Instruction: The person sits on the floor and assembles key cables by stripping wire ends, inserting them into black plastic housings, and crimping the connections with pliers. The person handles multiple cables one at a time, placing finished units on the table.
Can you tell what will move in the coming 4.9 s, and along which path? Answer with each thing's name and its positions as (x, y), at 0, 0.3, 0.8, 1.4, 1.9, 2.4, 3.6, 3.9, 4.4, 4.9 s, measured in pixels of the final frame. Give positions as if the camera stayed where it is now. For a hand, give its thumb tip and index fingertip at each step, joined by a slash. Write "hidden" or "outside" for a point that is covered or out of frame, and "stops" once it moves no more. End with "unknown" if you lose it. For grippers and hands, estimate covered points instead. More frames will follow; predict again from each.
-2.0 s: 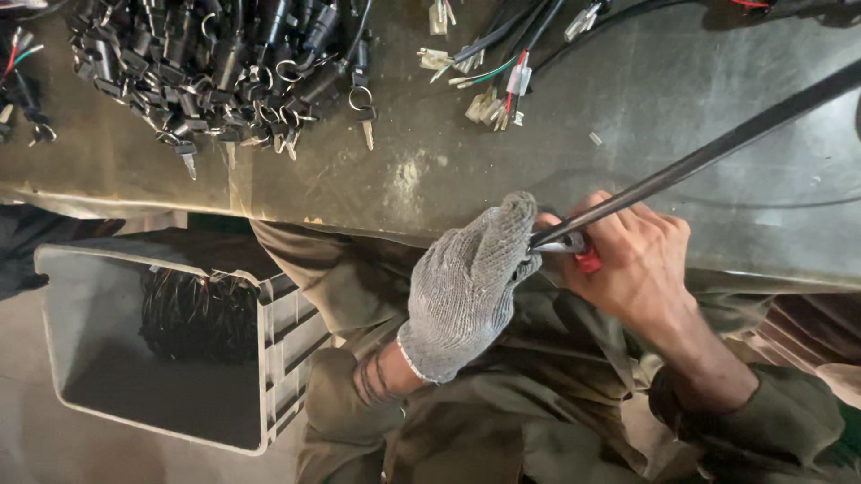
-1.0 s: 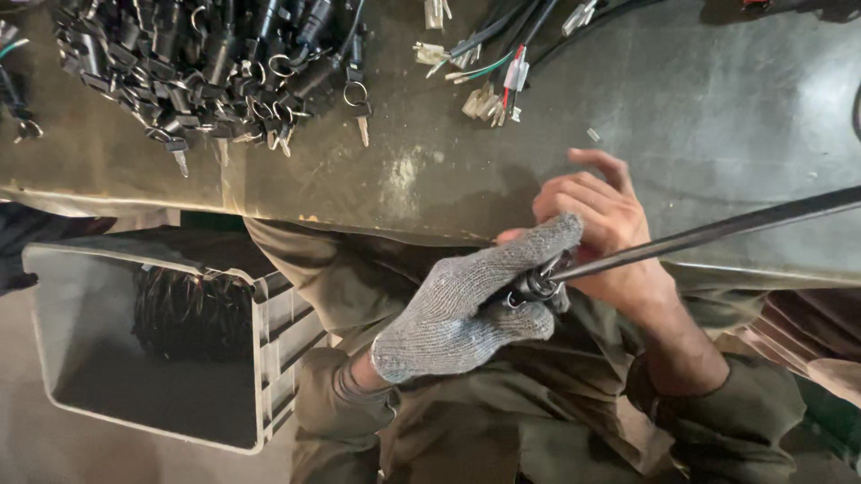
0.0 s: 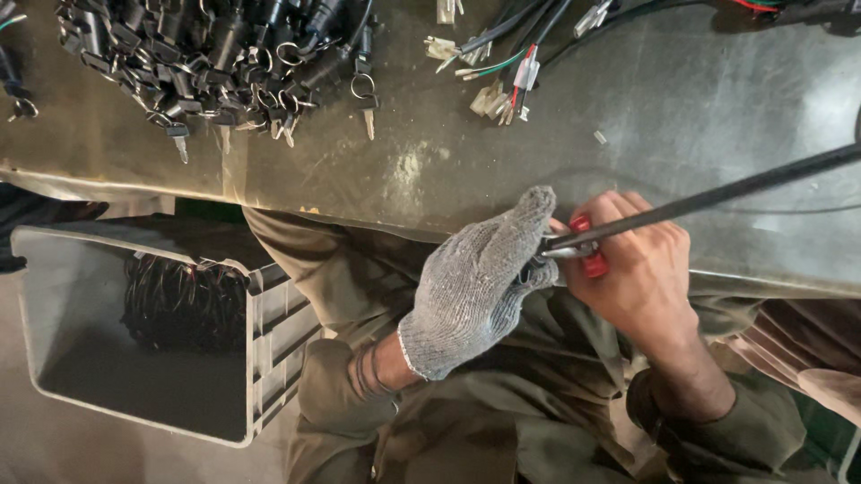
red-handled long-nose pliers: (588, 247) (592, 244) (592, 252) (576, 252) (580, 251) (585, 250) (614, 160) stops
black cable with key switch: (702, 200) (704, 207) (703, 183) (707, 178) (720, 228) (688, 160) hidden hidden hidden hidden
black sleeved cable with connector: hidden hidden hidden hidden hidden hidden hidden (813, 24) (574, 163) (777, 155)
left hand: (547, 274)/(538, 197) (553, 283)/(542, 202) (537, 255)/(534, 191) (543, 283)/(535, 200) (560, 317)/(574, 244) (541, 265)/(531, 194) (379, 98)/(303, 10) (562, 196)/(561, 111) (545, 282)/(558, 253) (533, 278)/(531, 217)
right hand: (554, 230)/(587, 229) (555, 225)/(590, 222) (559, 221)/(591, 233) (549, 236)/(574, 229) (534, 238)/(569, 229) (556, 236)/(579, 229) (684, 38)/outside (745, 0)/outside (596, 186)/(580, 156) (671, 202)/(645, 212)

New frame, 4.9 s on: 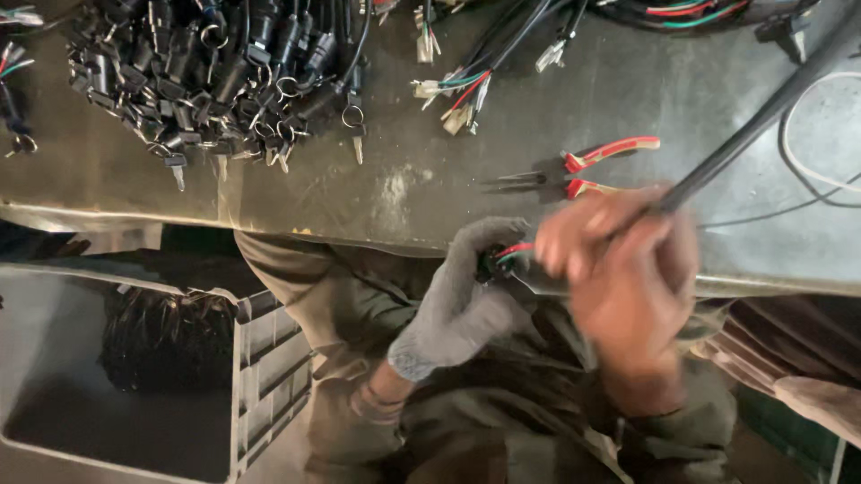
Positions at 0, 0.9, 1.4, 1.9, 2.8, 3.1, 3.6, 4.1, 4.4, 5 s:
black sleeved cable with connector: (713, 164) (593, 127) hidden hidden hidden hidden hidden hidden hidden hidden
black sleeved cable with connector: hidden hidden hidden hidden (634, 148) (639, 161) (624, 182) (601, 192) (581, 222) (652, 203)
left hand: (514, 286)/(509, 229) (498, 271)/(484, 221) (477, 251)/(463, 202) (504, 234)/(492, 181) (512, 243)/(491, 201) (512, 252)/(493, 202) (515, 268)/(502, 211) (509, 266)/(500, 209) (497, 263)/(505, 208) (463, 281)/(456, 295)
right hand: (630, 209)/(608, 218) (563, 181)/(547, 193) outside unknown

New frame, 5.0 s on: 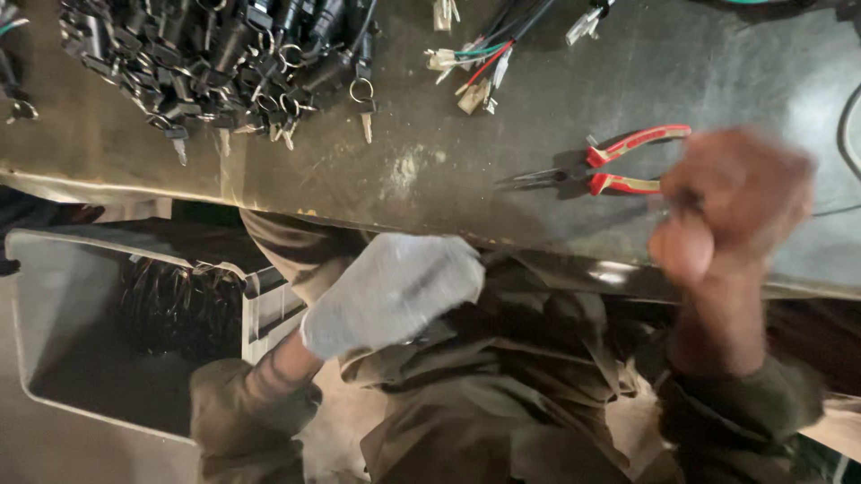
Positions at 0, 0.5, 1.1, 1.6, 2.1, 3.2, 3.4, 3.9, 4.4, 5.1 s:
black sleeved cable with connector: (686, 202) (378, 166) (386, 221) (441, 135) (444, 159) (453, 170) (471, 157) (459, 183) (444, 222) (501, 128)
black key switch housing: hidden (535, 219) (543, 237) (547, 231) (537, 241) (541, 249) (544, 245) (533, 257) (533, 270) (492, 239)
left hand: (473, 275)/(464, 287) (486, 231)/(484, 195) (525, 257)/(509, 226) (536, 239)/(517, 205) (517, 253)/(507, 219) (528, 261)/(522, 227) (533, 258)/(527, 223) (522, 277)/(528, 239) (515, 285)/(522, 257) (510, 266)/(501, 207)
right hand: (653, 216)/(706, 112) (530, 242)/(525, 216) (538, 246)/(537, 208) (538, 247)/(548, 205) (527, 254)/(526, 217) (552, 248)/(509, 250) (554, 246)/(515, 250) (533, 259)/(521, 264) (555, 262)/(505, 280) (567, 218)/(611, 145)

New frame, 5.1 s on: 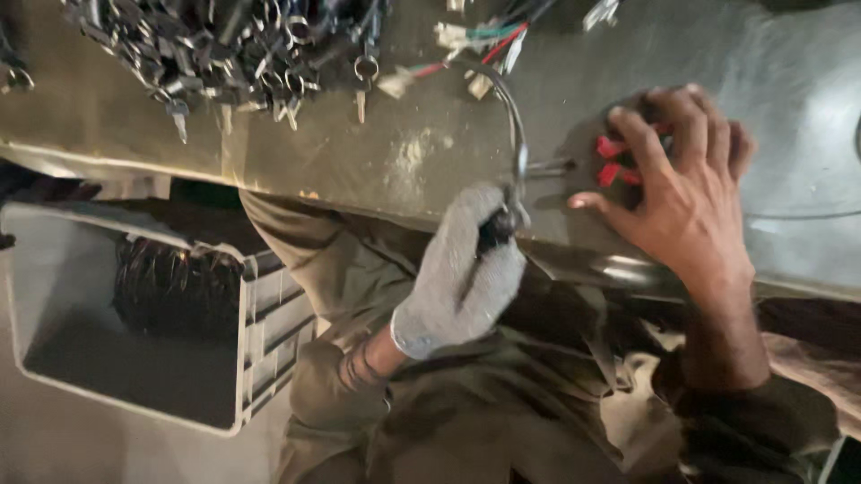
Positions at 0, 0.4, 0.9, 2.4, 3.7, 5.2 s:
red-handled long-nose pliers: (612, 160) (618, 238) (593, 254) (576, 197) (616, 160) (616, 160)
black sleeved cable with connector: (513, 114) (608, 137) (641, 162) (548, 161) hidden hidden
black key switch housing: (498, 229) (545, 276) (540, 285) hidden hidden hidden
black sleeved cable with connector: hidden hidden hidden hidden (591, 218) (555, 56)
left hand: (516, 256)/(508, 196) (566, 310)/(557, 203) (559, 327)/(557, 226) (493, 263)/(479, 196) (502, 276)/(504, 237) (507, 195)/(518, 170)
right hand: (574, 210)/(622, 137) (584, 245)/(576, 207) (561, 250)/(545, 203) (556, 226)/(579, 173) (610, 215)/(574, 213) (550, 191)/(584, 95)

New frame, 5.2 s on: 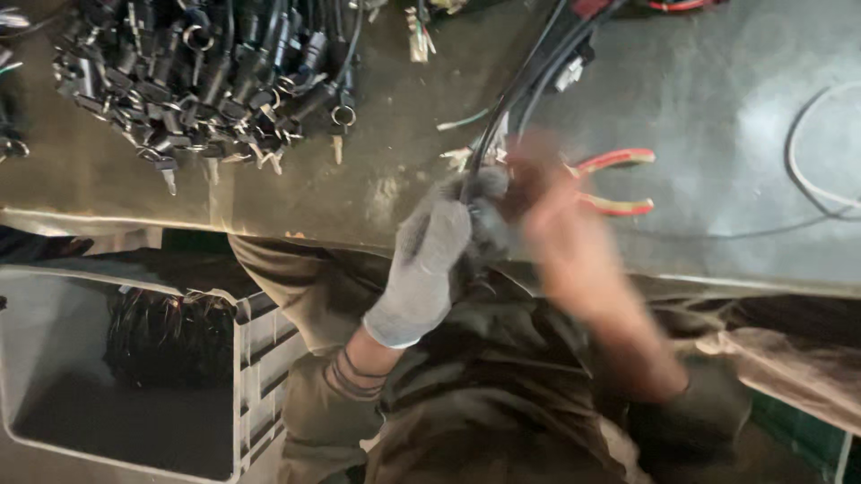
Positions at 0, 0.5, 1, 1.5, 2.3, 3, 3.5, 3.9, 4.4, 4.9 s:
red-handled long-nose pliers: (587, 184) (587, 184) (587, 184) (587, 184) (587, 184) (587, 184) (627, 195) (569, 239) (563, 240) (557, 253)
black sleeved cable with connector: (509, 94) (413, 225) (396, 278) (377, 271) (355, 258) (404, 132) (593, 181) (666, 144) (654, 143) (670, 200)
black key switch housing: hidden (536, 238) (533, 249) (527, 261) (510, 262) (504, 238) (500, 236) (505, 269) (507, 259) (510, 260)
left hand: (480, 221)/(489, 196) (485, 239)/(485, 217) (525, 267)/(490, 215) (509, 273)/(501, 247) (484, 284)/(496, 250) (485, 263)/(494, 208) (498, 257)/(510, 222) (541, 310)/(523, 216) (540, 297)/(512, 198) (539, 282)/(508, 204)
right hand: (515, 214)/(535, 128) (543, 245)/(545, 213) (536, 256)/(539, 225) (522, 269)/(530, 236) (490, 277)/(492, 278) (514, 250)/(530, 219) (596, 222)/(615, 190) (548, 242)/(566, 226) (553, 259)/(559, 229) (549, 261)/(555, 238)

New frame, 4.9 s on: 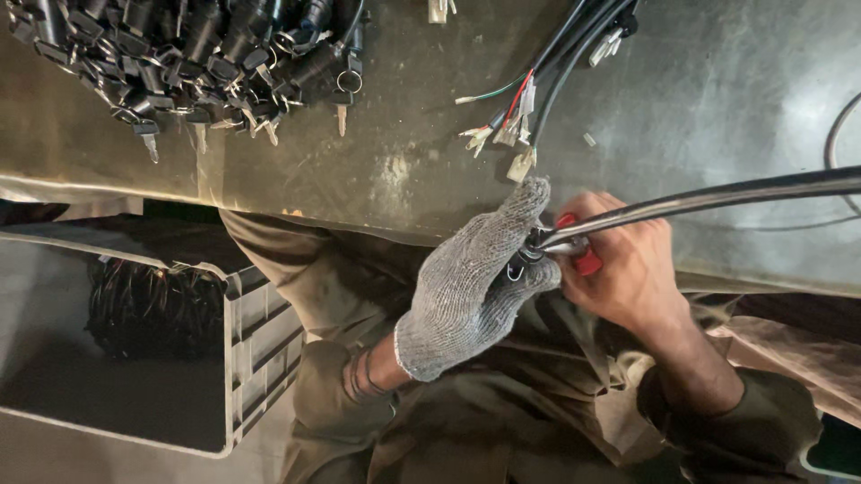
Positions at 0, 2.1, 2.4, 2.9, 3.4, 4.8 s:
red-handled long-nose pliers: (576, 245) (631, 168) stops
black sleeved cable with connector: hidden hidden (777, 137) (573, 131) (632, 217) (641, 218)
left hand: (556, 275)/(532, 192) (394, 144)/(333, 49) (590, 247)/(582, 151) (521, 271)/(514, 206) (519, 268)/(523, 209) (514, 271)/(521, 221)

